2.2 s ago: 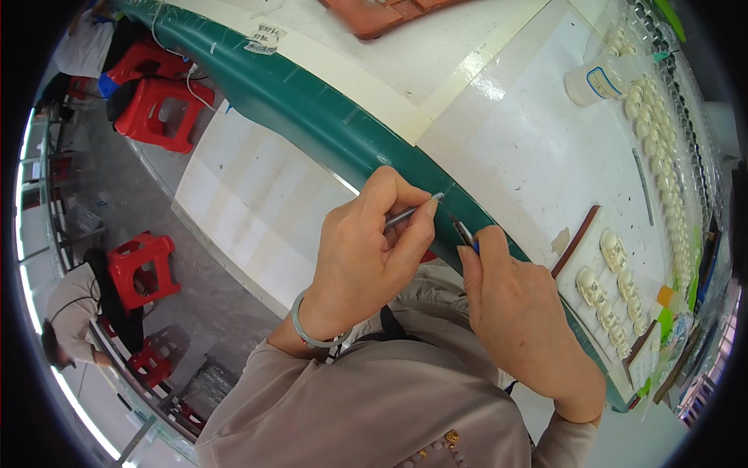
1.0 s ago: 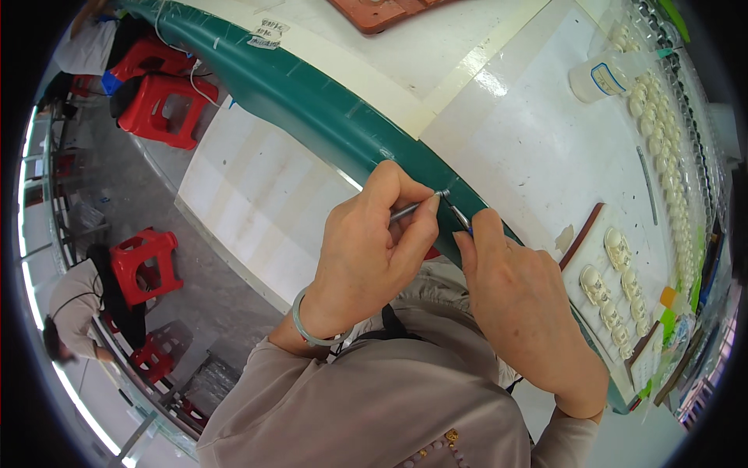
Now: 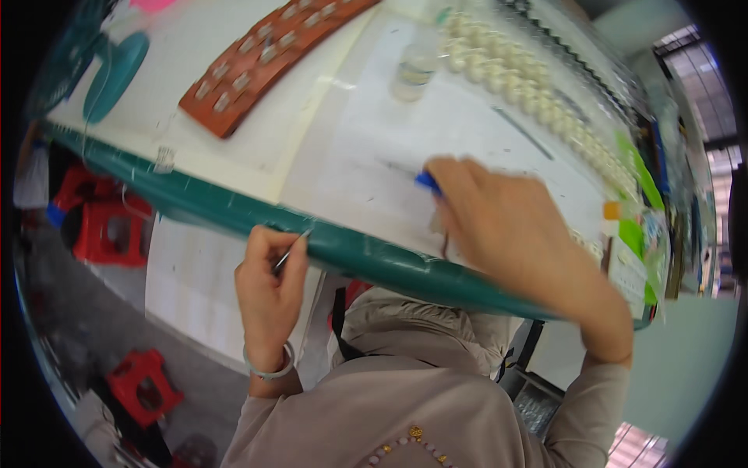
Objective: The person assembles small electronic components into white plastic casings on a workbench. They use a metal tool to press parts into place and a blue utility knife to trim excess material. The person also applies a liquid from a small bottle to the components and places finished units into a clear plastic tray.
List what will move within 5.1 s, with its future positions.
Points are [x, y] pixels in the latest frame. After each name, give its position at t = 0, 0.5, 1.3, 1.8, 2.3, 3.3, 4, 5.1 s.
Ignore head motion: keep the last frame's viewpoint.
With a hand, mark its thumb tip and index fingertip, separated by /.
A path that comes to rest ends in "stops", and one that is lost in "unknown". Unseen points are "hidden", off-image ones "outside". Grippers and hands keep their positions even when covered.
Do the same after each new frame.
short metal rod tool: [289, 252] [411, 250] [614, 305] [621, 291] [628, 291] [623, 247] [627, 255] [633, 245]
blue utility knife: [430, 181] [508, 150] stops
left hand: [300, 241]/[294, 245] [442, 255]/[436, 239] [611, 310]/[621, 305] [617, 299]/[625, 299] [625, 298]/[633, 298] [622, 258]/[627, 256] [625, 261]/[630, 260] [634, 260]/[639, 251]
right hand: [445, 206]/[449, 184] [517, 240]/[512, 204] [616, 314]/[622, 304] [612, 304]/[621, 296] [622, 300]/[634, 292] [635, 296]/[643, 291] [628, 281]/[633, 266] [634, 273]/[629, 261]

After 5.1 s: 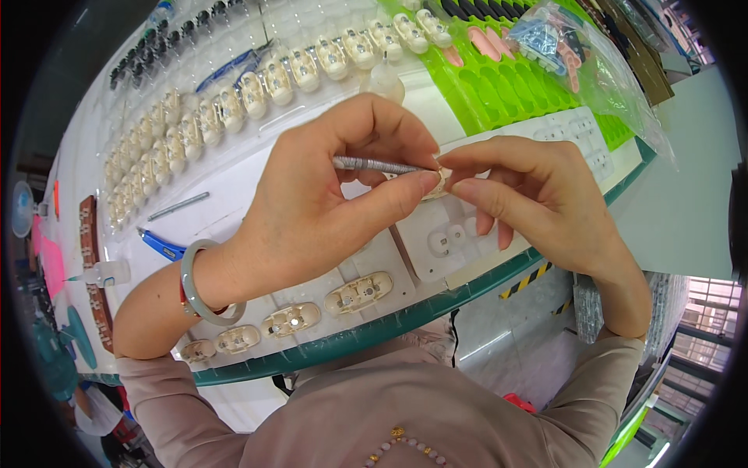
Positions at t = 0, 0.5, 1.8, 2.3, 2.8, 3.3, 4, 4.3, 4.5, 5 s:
short metal rod tool: [382, 166] [375, 196] [376, 187] [231, 339] [177, 404] [151, 365] [101, 284] hidden hidden hidden
clear glue bottle with green needle tip: [109, 274] [109, 274] [109, 274] [109, 274] [109, 274] [95, 251] [637, 198] [630, 221] [614, 238] [578, 246]
left hand: [419, 185]/[423, 153] [411, 219]/[407, 204] [399, 206]/[399, 195] [368, 307]/[382, 278] [181, 399]/[158, 382] [147, 374]/[129, 358] [93, 294]/[87, 276] [95, 297]/[95, 274] [95, 302]/[96, 282] [95, 300]/[99, 286]
right hand: [467, 191]/[448, 168] [454, 215]/[445, 206] [457, 189]/[446, 174] [448, 190]/[427, 174] [119, 287]/[95, 229] [61, 279]/[75, 174] [654, 224]/[647, 181] [670, 246]/[642, 185] [654, 276]/[628, 195] [606, 283]/[595, 191]

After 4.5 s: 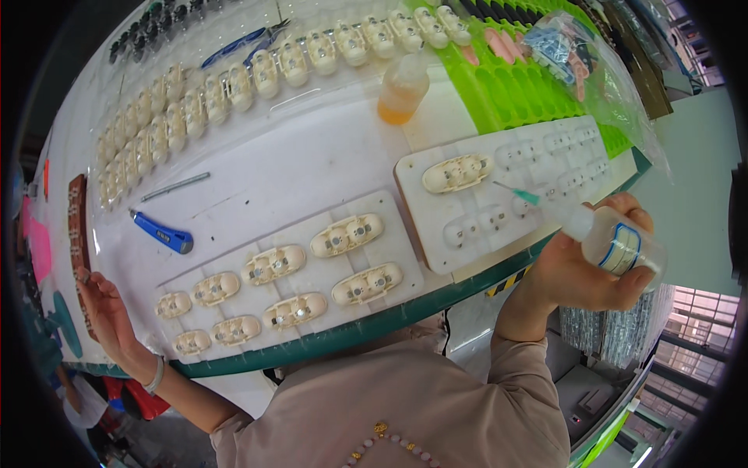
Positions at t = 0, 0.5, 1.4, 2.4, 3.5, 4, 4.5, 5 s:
short metal rod tool: hidden hidden hidden hidden hidden [76, 305] [78, 308] [96, 279]
clear glue bottle with green needle tip: [615, 242] [584, 246] [582, 240] [602, 233] [617, 229] [88, 267] [81, 263] [75, 287]
left hand: [81, 287]/[83, 266] [81, 285]/[86, 270] [85, 284]/[88, 269] [85, 283]/[89, 270] [90, 299]/[88, 278] [69, 315]/[68, 298] [73, 316]/[71, 296] [97, 287]/[87, 265]
right hand: [650, 279]/[630, 204] [611, 282]/[602, 198] [617, 273]/[599, 202] [639, 258]/[615, 204] [619, 344]/[651, 205] [132, 236]/[123, 159] [102, 271]/[83, 231] [100, 231]/[96, 193]

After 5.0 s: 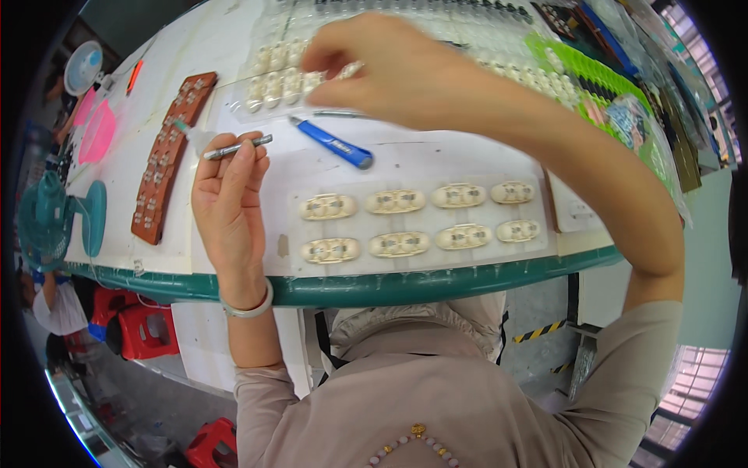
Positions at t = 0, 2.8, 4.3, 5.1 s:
short metal rod tool: [238, 147] [538, 102] hidden hidden
clear glue bottle with green needle tip: [201, 142] [621, 152] [645, 193] [643, 192]
left hand: [238, 154]/[232, 131] [585, 165]/[565, 78] [144, 179]/[151, 185] [147, 179]/[154, 185]
right hand: [319, 93]/[316, 68] [660, 158]/[578, 113] [659, 214]/[644, 192] [656, 207]/[639, 191]

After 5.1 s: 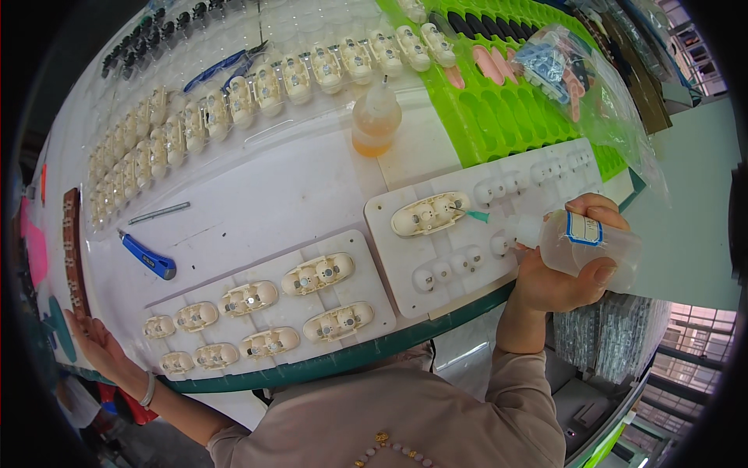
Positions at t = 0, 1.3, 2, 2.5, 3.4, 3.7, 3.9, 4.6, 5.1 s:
short metal rod tool: hidden hidden hidden [96, 332] [89, 299] [135, 278] [298, 191] [385, 165] [429, 123]
clear glue bottle with green needle tip: [584, 245] [567, 262] [613, 271] [94, 227] [88, 255] [93, 269] stops
white jig board with mostly empty mounts: [490, 221] [490, 221] [490, 221] [490, 221] [490, 221] [490, 221] [490, 221] [495, 218] [514, 188]
white oval plastic casing: [430, 214] [430, 214] [430, 214] [430, 214] [430, 214] [430, 214] [430, 214] [419, 206] [457, 163]
left hand: [68, 314]/[74, 315] [71, 315]/[76, 315] [73, 315]/[78, 313] [80, 335]/[75, 319] [89, 305]/[87, 288] [150, 293]/[160, 271] [328, 226]/[330, 202] [403, 189]/[403, 175] [449, 143]/[447, 131]
right hand: [612, 265]/[586, 206] [592, 302]/[577, 219] [608, 347]/[641, 218] [119, 244]/[103, 184] [113, 266]/[91, 230] [341, 171]/[309, 104] [535, 187]/[525, 149] [470, 272]/[448, 163] [513, 236]/[490, 133]

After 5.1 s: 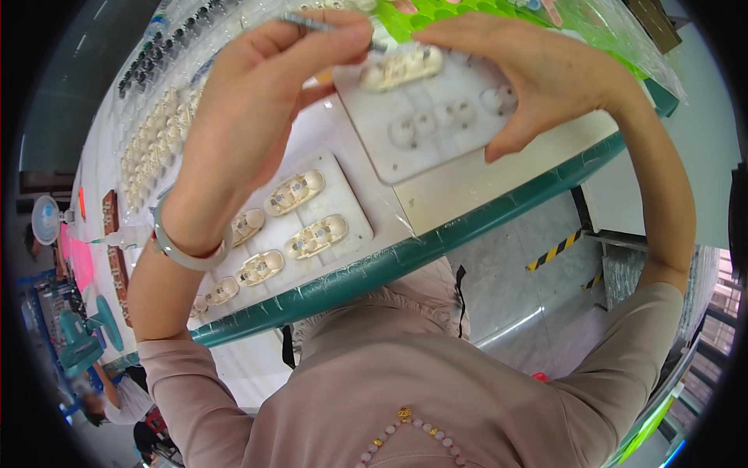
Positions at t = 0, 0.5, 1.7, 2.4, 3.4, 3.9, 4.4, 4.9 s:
short metal rod tool: [331, 30] [380, 45] [331, 114] [320, 116] [321, 116] [322, 114] [325, 113] [332, 112]
white jig board with mostly empty mounts: [485, 88] [504, 91] [481, 105] stops
white oval plastic casing: [401, 68] [431, 72] stops
left hand: [347, 37]/[359, 35] [407, 54]/[409, 57] [339, 138]/[342, 127] [328, 137]/[329, 127] [328, 137]/[331, 125] [328, 136]/[331, 125] [324, 137]/[330, 125] [332, 141]/[334, 125]
right hand: [496, 137]/[428, 34] [511, 139]/[450, 42] [455, 53]/[447, 56] [458, 48]/[452, 54] unknown

